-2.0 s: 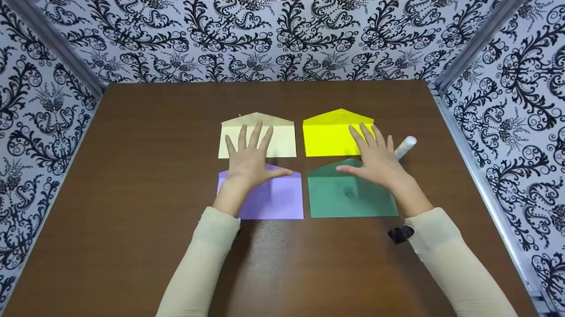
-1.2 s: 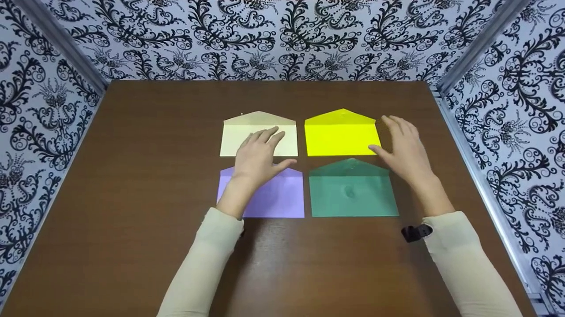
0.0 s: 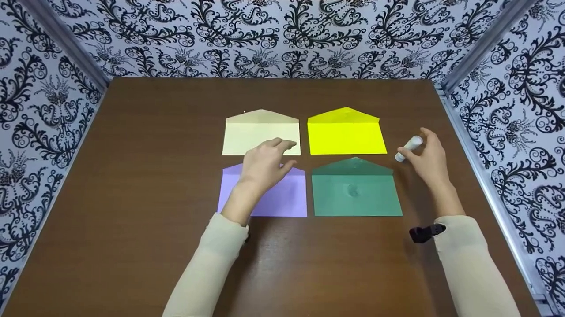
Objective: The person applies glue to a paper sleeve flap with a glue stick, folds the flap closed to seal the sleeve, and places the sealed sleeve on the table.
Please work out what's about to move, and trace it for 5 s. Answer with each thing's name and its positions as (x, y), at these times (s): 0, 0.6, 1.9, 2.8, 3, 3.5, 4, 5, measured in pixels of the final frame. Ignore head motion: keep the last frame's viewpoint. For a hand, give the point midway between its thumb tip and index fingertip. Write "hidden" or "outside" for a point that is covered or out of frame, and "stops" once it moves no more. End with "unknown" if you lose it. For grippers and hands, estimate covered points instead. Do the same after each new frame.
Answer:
white glue stick: (408, 149) (408, 149) (397, 138) (352, 148) (340, 156) (323, 172) (323, 180) (321, 179)
small translucent glue stick cap: (416, 141) (417, 141) (407, 127) (350, 129) (337, 139) (310, 162) (306, 172) (301, 175)
left hand: (296, 156) (291, 160) (297, 162) (304, 158) (305, 157) (313, 168) (316, 177) (307, 179)
right hand: (415, 141) (410, 148) (394, 142) (350, 155) (340, 163) (324, 180) (322, 187) (320, 184)

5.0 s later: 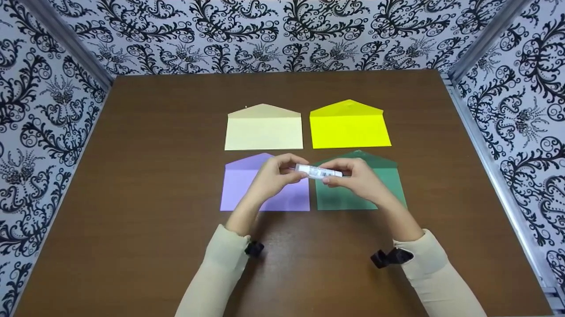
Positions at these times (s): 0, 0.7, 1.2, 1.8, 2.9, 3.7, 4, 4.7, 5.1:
white glue stick: (322, 173) (323, 169) (405, 146) (389, 154) (384, 161) (372, 159) (359, 158) (333, 157) (316, 162)
small translucent glue stick cap: (302, 169) (301, 166) (206, 142) (200, 144) hidden hidden (197, 161) stops
left hand: (309, 173) (308, 169) (213, 145) (203, 143) (201, 160) (220, 146) (246, 147) (289, 158) (305, 162)
right hand: (322, 178) (324, 173) (407, 151) (394, 158) (389, 165) (376, 163) (364, 162) (338, 161) (321, 164)

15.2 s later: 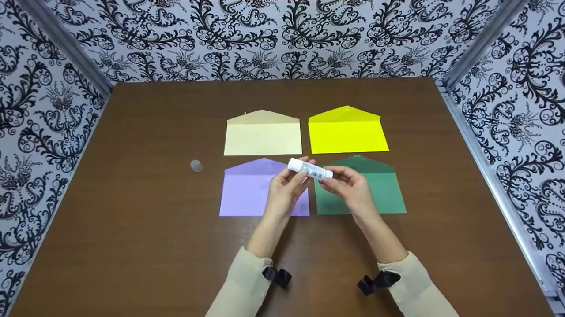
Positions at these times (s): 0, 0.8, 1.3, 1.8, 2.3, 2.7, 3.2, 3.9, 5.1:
white glue stick: (310, 170) (309, 170) (309, 170) (310, 169) (311, 168) (309, 164) (309, 161) (309, 161) (315, 155)
left hand: (308, 168) (308, 168) (308, 168) (309, 167) (309, 167) (307, 163) (306, 161) (305, 160) (254, 139)
right hand: (326, 177) (326, 177) (326, 178) (326, 175) (326, 173) (324, 167) (324, 165) (326, 163) (332, 158)

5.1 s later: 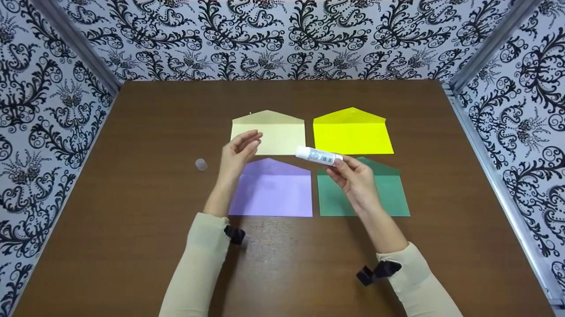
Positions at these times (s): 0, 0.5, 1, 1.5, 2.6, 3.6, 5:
white glue stick: (320, 156) (320, 156) (321, 153) (316, 128) (282, 116) (273, 127) (266, 125)
left hand: (259, 139) (260, 144) (254, 149) stops
right hand: (336, 160) (337, 160) (337, 156) (332, 131) (287, 112) (271, 125) (263, 124)

